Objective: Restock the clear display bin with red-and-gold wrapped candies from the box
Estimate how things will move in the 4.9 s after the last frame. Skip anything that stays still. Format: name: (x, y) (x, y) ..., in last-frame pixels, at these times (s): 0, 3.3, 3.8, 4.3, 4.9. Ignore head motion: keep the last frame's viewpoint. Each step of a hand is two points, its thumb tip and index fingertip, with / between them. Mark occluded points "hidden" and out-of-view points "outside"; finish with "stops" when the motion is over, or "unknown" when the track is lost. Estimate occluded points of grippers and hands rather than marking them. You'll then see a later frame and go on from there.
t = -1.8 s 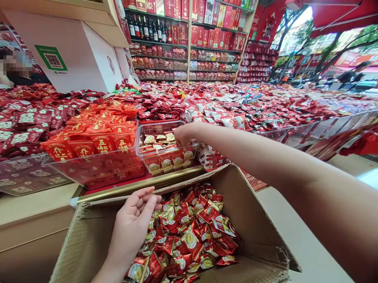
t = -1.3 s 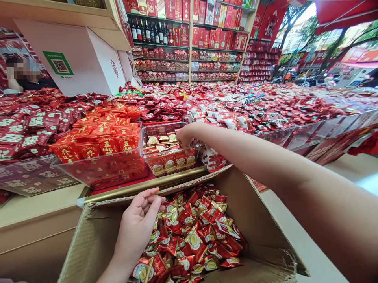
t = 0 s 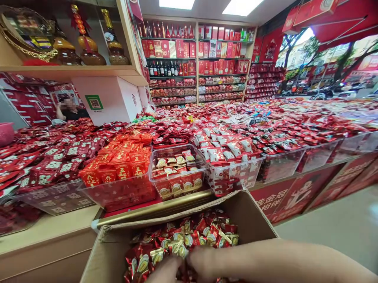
red-and-gold wrapped candy: hidden hidden hidden (187, 231) (194, 240)

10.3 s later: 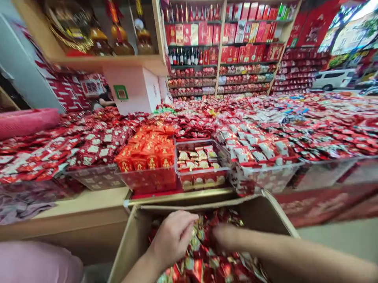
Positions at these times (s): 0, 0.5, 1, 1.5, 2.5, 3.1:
red-and-gold wrapped candy: hidden (217, 234) (213, 241) (206, 232) (215, 235) hidden
left hand: (190, 226)/(199, 217) (224, 241)/(222, 228) (221, 247)/(214, 230) (203, 223)/(197, 211) (218, 244)/(214, 213) (211, 160)/(210, 168)
right hand: (206, 248)/(221, 244) (218, 217)/(225, 230) (217, 219)/(222, 233) (220, 259)/(215, 243) (222, 236)/(218, 239) (224, 143)/(222, 145)

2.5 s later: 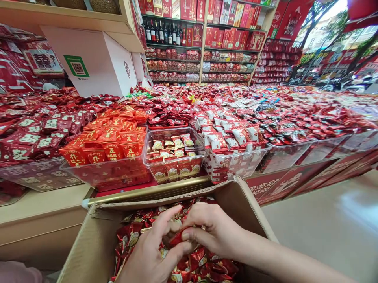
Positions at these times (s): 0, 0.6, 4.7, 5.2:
left hand: (182, 241)/(181, 207) (183, 150)/(182, 158) (174, 233)/(181, 222) (187, 223)/(188, 207)
right hand: (185, 233)/(181, 236) (195, 131)/(193, 134) (194, 236)/(198, 237) (184, 204)/(187, 206)

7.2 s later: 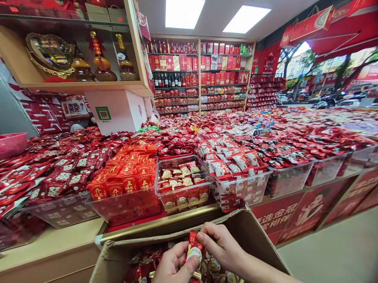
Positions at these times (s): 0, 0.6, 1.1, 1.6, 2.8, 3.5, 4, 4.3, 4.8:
red-and-gold wrapped candy: (194, 251) (185, 234) (183, 235) (175, 177) hidden hidden hidden hidden hidden
red-and-gold wrapped candy: hidden hidden hidden hidden hidden hidden hidden (171, 262) (178, 240)
left hand: (201, 258)/(204, 247) (184, 237)/(186, 226) (183, 239)/(186, 228) (160, 223)/(159, 218) (161, 228)/(163, 223) (161, 228)/(163, 223) (162, 228)/(164, 222) (161, 232)/(166, 221) (173, 232)/(175, 232)
right hand: (197, 236)/(204, 247) (194, 246)/(195, 242) (190, 268)/(190, 246) (181, 184)/(180, 186) (175, 180)/(166, 182) outside outside (184, 251)/(184, 255) (183, 222)/(191, 236)

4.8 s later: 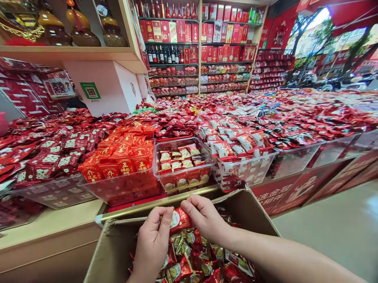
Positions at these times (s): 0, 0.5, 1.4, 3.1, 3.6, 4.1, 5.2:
red-and-gold wrapped candy: (178, 220) (178, 226) (182, 211) hidden (189, 148) hidden hidden
left hand: (172, 212)/(174, 212) (173, 208)/(180, 213) (181, 215)/(183, 207) (159, 212)/(163, 205) (159, 212)/(163, 206) stops
right hand: (183, 203)/(191, 216) (184, 239)/(175, 216) (184, 206)/(185, 204) unknown

